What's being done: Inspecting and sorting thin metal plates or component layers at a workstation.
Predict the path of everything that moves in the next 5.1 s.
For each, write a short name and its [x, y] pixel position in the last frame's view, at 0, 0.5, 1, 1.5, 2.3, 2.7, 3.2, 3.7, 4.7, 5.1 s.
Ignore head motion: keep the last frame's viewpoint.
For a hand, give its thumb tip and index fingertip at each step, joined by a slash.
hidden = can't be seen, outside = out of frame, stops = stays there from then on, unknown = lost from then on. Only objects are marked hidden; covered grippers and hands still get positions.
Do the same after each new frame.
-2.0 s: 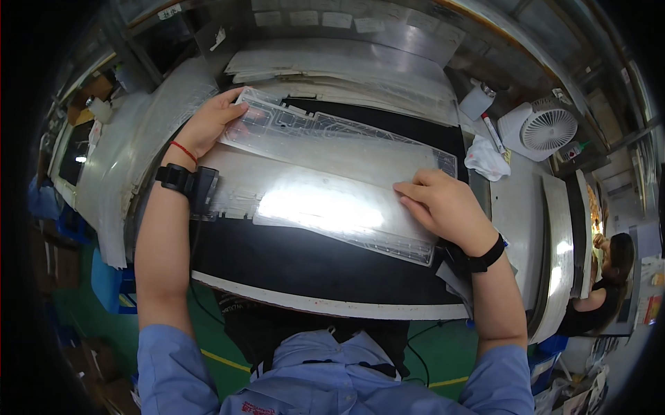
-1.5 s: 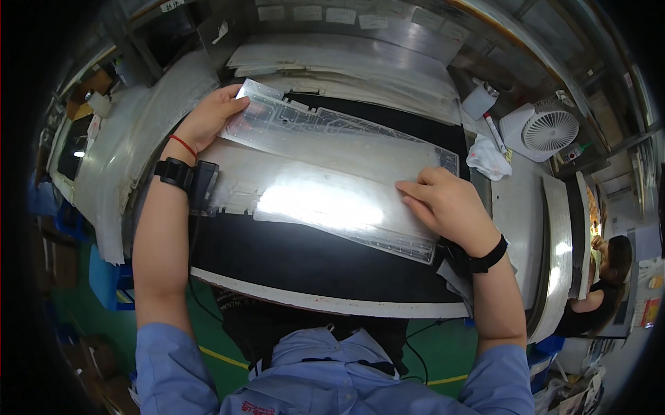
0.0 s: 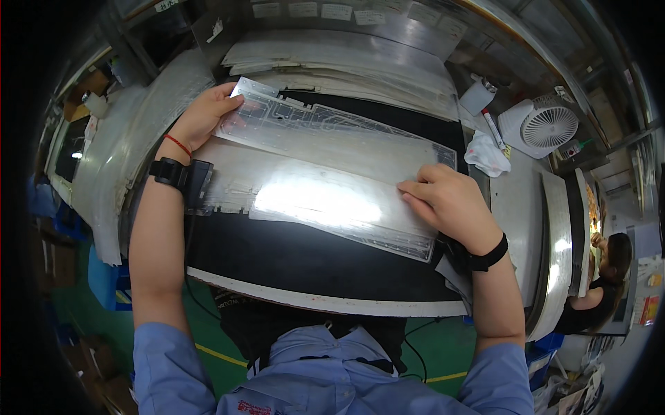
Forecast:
clear keyboard circuit membrane sheet: [336, 140] [335, 138] [348, 117] [359, 96] [363, 109] [357, 112] [344, 125] stops
left hand: [244, 96]/[256, 91] [241, 93]/[251, 90] [225, 80]/[237, 76] [218, 79]/[229, 71] [221, 82]/[233, 73] [228, 85]/[236, 84] [218, 83]/[226, 83] [219, 84]/[228, 82] stops
right hand: [413, 198]/[410, 189] [425, 185]/[432, 170] [475, 144]/[464, 146] [488, 142]/[474, 142] [479, 147]/[486, 127] [479, 148]/[484, 128] [461, 153]/[462, 134] [463, 152]/[463, 137] [471, 151]/[469, 143] [460, 168]/[458, 158]

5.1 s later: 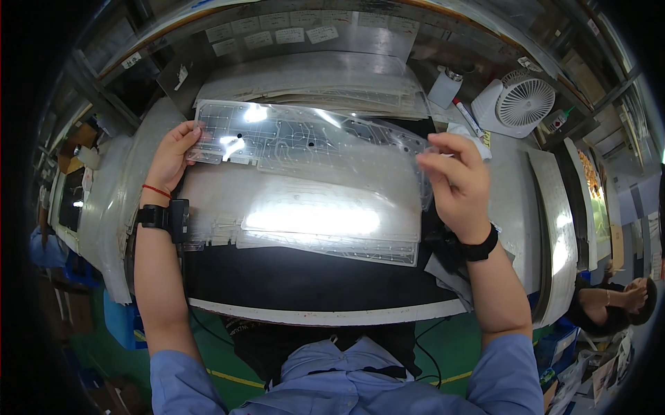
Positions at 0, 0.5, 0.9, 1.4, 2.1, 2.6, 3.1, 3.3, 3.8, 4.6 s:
clear keyboard circuit membrane sheet: [312, 145] [314, 146] [315, 145] [313, 145] [312, 144] [311, 145] [312, 146] [309, 154] [303, 150] [334, 151]
left hand: [197, 128]/[205, 126] [199, 130]/[207, 128] [199, 130]/[208, 129] [200, 129]/[208, 129] [200, 129]/[208, 130] [200, 129]/[208, 129] [200, 129]/[209, 128] [201, 127]/[210, 126] [213, 129]/[222, 128] [218, 133]/[221, 132]
right hand: [427, 167]/[422, 157] [386, 240]/[374, 227] [385, 239]/[370, 225] [390, 225]/[375, 210] [389, 229]/[375, 214] [411, 190]/[401, 179] [431, 150]/[436, 128] [423, 154]/[426, 138] [399, 212]/[382, 206] [437, 143]/[454, 128]

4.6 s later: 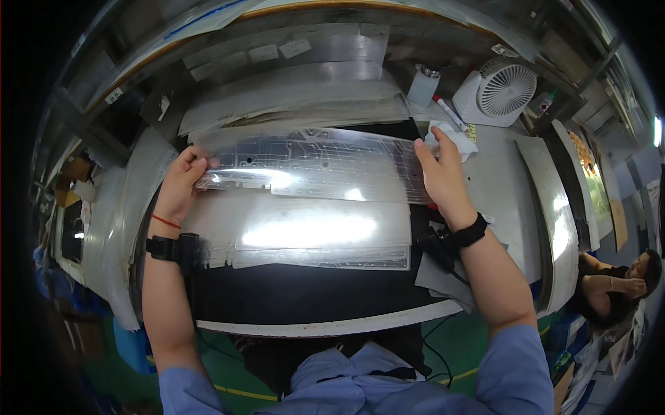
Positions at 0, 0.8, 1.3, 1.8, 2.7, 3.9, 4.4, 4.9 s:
clear keyboard circuit membrane sheet: [317, 164] [301, 168] [322, 161] [319, 156] stops
left hand: [204, 158]/[207, 157] [306, 236]/[309, 182] [248, 172]/[256, 162] [231, 158]/[243, 161] [220, 155]/[232, 160] stops
right hand: [419, 144]/[436, 126] [346, 248]/[364, 239] [424, 147]/[418, 141] [430, 146]/[425, 138] stops

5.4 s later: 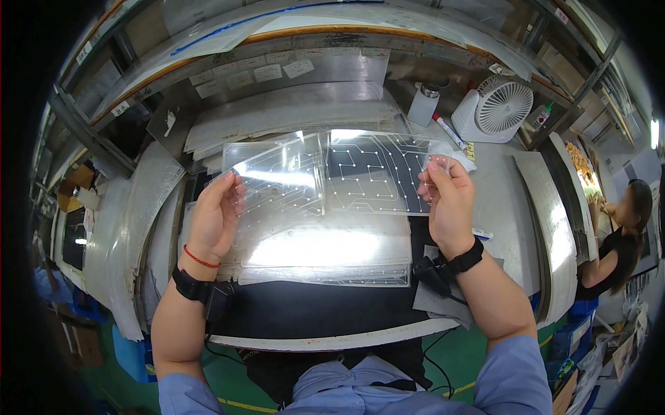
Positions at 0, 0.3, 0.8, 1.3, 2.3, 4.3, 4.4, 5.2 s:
left hand: [227, 174]/[236, 178] [227, 174]/[236, 179] [228, 175]/[236, 179] [229, 176]/[238, 180] [227, 196]/[240, 196] [220, 204]/[234, 196] stops
right hand: [435, 163]/[430, 160] [435, 163]/[430, 160] [436, 164]/[433, 159] [437, 163]/[433, 158] [418, 166]/[413, 170] [418, 165]/[413, 165] stops

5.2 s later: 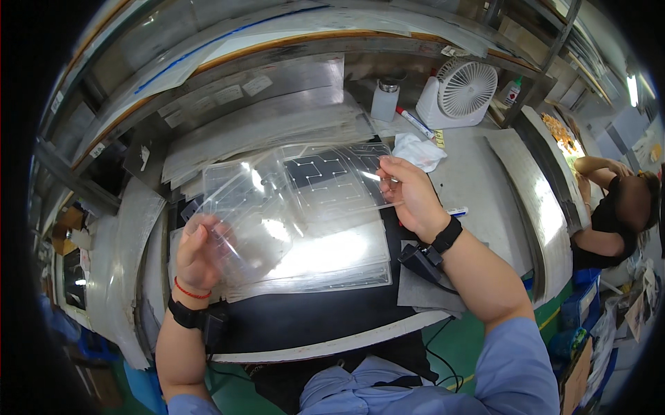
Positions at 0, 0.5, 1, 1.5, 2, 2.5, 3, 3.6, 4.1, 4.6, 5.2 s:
clear keyboard circuit membrane sheet: [292, 193] [293, 189] [300, 180] [300, 181] [324, 171] [423, 147] [490, 153] [541, 95] hidden hidden hidden
clear keyboard circuit membrane sheet: [289, 248] [289, 248] [289, 248] [289, 248] [289, 248] [289, 248] [289, 248] [289, 248] [261, 234] [275, 227] [284, 195]
left hand: [197, 230]/[210, 220] [195, 211]/[208, 205] [202, 204]/[212, 200] [204, 205]/[215, 202] [205, 208]/[220, 201] [224, 207]/[237, 202] [253, 244]/[247, 207] [250, 233]/[235, 209] [250, 232]/[237, 206] [245, 226]/[232, 196] [185, 197]/[191, 199]
right hand: [386, 162]/[382, 161] [388, 159]/[383, 160] [399, 149]/[398, 145] [400, 151]/[398, 148] [421, 140]/[418, 137] [529, 122]/[523, 116] [579, 140]/[571, 127] [532, 135]/[513, 122] [373, 173]/[375, 158] [373, 180]/[367, 169] [394, 160]/[389, 149]

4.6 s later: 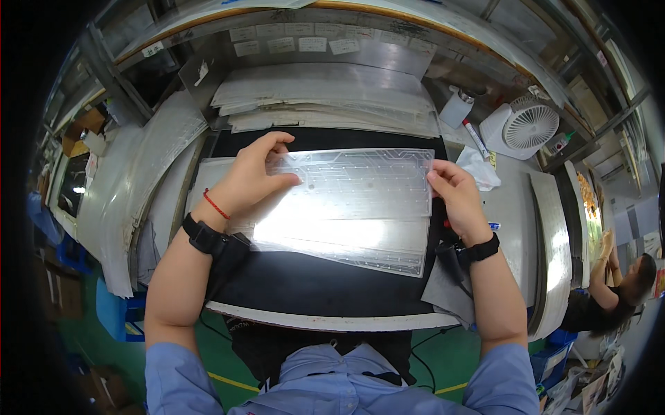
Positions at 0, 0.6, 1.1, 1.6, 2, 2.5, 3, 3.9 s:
clear keyboard circuit membrane sheet: [324, 188] [340, 159] [341, 176] [339, 173] [337, 153] [328, 105] stops
clear keyboard circuit membrane sheet: hidden [313, 209] [313, 209] [313, 209] [313, 209] [313, 209] [313, 209] [319, 194]
left hand: [291, 177]/[287, 142] [231, 128]/[236, 132] [248, 139]/[250, 142] [240, 135]/[251, 139] [229, 125]/[238, 123] [207, 108]/[219, 103] [220, 117]/[230, 113] [291, 163]/[295, 166]
right hand: [430, 175]/[426, 163] [453, 164]/[450, 152] [405, 204]/[400, 183] [440, 171]/[439, 164] [479, 154]/[467, 148] [415, 214]/[418, 175] [418, 197]/[420, 171] [418, 202]/[411, 177]

